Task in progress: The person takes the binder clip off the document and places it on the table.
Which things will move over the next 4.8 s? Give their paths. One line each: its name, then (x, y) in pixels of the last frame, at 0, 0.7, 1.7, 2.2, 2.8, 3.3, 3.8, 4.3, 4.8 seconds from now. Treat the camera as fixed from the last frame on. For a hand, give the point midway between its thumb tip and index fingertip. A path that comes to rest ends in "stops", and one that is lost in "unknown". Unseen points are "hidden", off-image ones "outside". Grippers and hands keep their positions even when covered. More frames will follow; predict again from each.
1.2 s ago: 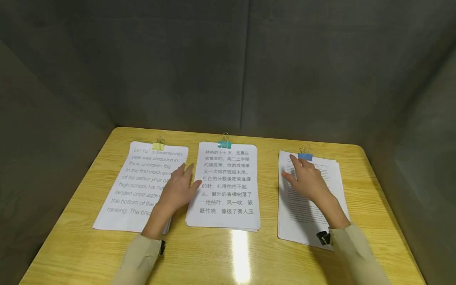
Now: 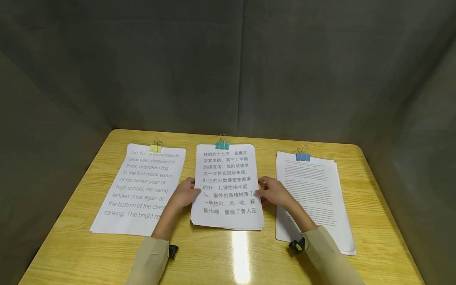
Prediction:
Chinese-text paper stack: (227, 185) (223, 185) (225, 203) (228, 206) (230, 207) (230, 207) (228, 205) (219, 198) (215, 188)
teal binder clip: (222, 145) (225, 141) (239, 150) (243, 152) (246, 154) (247, 156) (251, 148) (270, 140) (273, 171)
left hand: (201, 182) (198, 184) (197, 194) (199, 196) (200, 197) (200, 197) (199, 196) (193, 191) (192, 183)
right hand: (255, 184) (266, 162) (250, 140) (248, 141) (247, 144) (248, 147) (254, 139) (275, 133) (273, 160)

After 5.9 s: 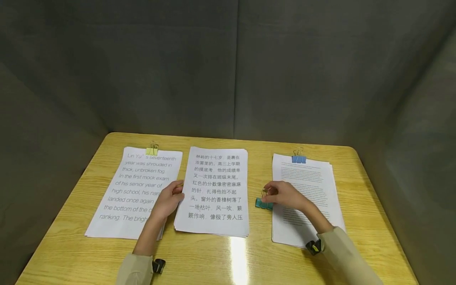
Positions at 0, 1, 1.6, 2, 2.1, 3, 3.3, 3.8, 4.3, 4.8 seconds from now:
left hand: (187, 185) (179, 187) (142, 191) (119, 197) (117, 197) (114, 202) (116, 205) (113, 203) (110, 199) (115, 198)

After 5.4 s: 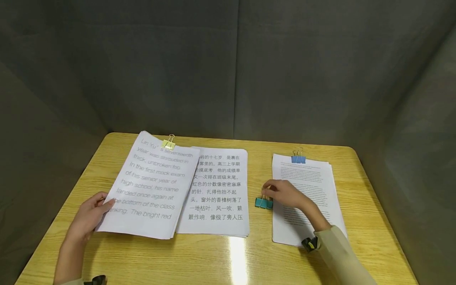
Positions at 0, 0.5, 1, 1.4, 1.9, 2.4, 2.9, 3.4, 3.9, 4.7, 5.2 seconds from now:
large-print English paper stack: (151, 186) (165, 194) (186, 204) (196, 210) (200, 211) (200, 213) (200, 212) (196, 210) (168, 194) (141, 185) (132, 187)
yellow binder clip: (168, 144) (186, 148) (213, 155) (227, 163) (232, 164) (233, 167) (233, 167) (235, 162) (246, 165) (254, 168) (254, 172)
left hand: (124, 197) (135, 198) (153, 199) (162, 203) (164, 204) (163, 206) (164, 206) (161, 206) (136, 200) (117, 201) (104, 195)
right hand: (261, 187) (259, 174) (250, 158) (239, 153) (234, 156) (235, 159) (236, 160) (239, 154) (249, 157) (255, 160) (256, 165)

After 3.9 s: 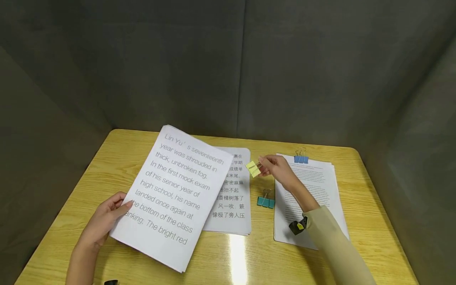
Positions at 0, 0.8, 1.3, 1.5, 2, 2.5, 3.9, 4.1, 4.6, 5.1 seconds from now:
large-print English paper stack: (175, 195) (148, 184) (139, 185) (140, 186) stops
yellow binder clip: (254, 169) (262, 172) (262, 177) (261, 179) (260, 182) stops
left hand: (143, 198) (124, 198) (112, 191) stops
right hand: (257, 160) (264, 164) (264, 169) (262, 171) (258, 172) (259, 171) (328, 181) (333, 182) (335, 186) (336, 192)

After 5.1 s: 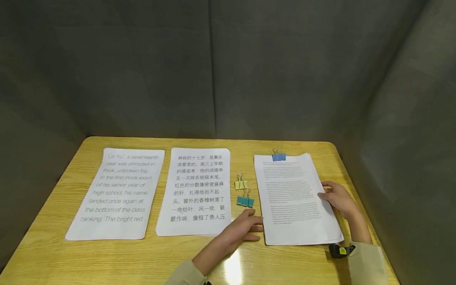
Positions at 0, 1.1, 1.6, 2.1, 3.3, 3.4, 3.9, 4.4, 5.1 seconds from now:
small-print paper stack: (295, 198) (289, 196) (284, 204) (283, 208) (284, 213) stops
blue binder clip: (279, 157) (278, 154) (287, 155) (290, 157) (298, 162) (299, 163) (299, 162) (300, 161) (316, 151)
left hand: (258, 210) (260, 206) (252, 204) (249, 206) (247, 210) (247, 210) (247, 210) (247, 209) (252, 212)
right hand: (314, 187) (315, 182) (318, 165) (304, 150) (294, 151) (295, 151) (296, 150) (297, 150) (319, 140)

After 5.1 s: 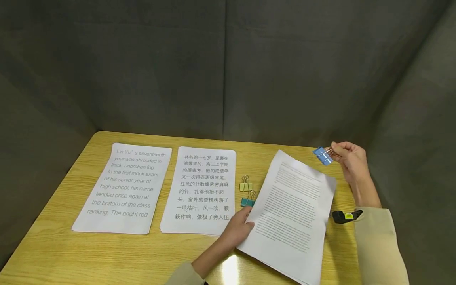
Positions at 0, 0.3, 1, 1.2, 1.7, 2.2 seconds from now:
small-print paper stack: (291, 215) (291, 211) (292, 205) stops
blue binder clip: (323, 156) (335, 160) (328, 193) (328, 195) (334, 203) (332, 204)
left hand: (256, 215) (261, 214) (262, 203) (263, 205) (267, 211) (273, 211)
right hand: (326, 146) (337, 151) (324, 179) (323, 181) (328, 188) (327, 190)

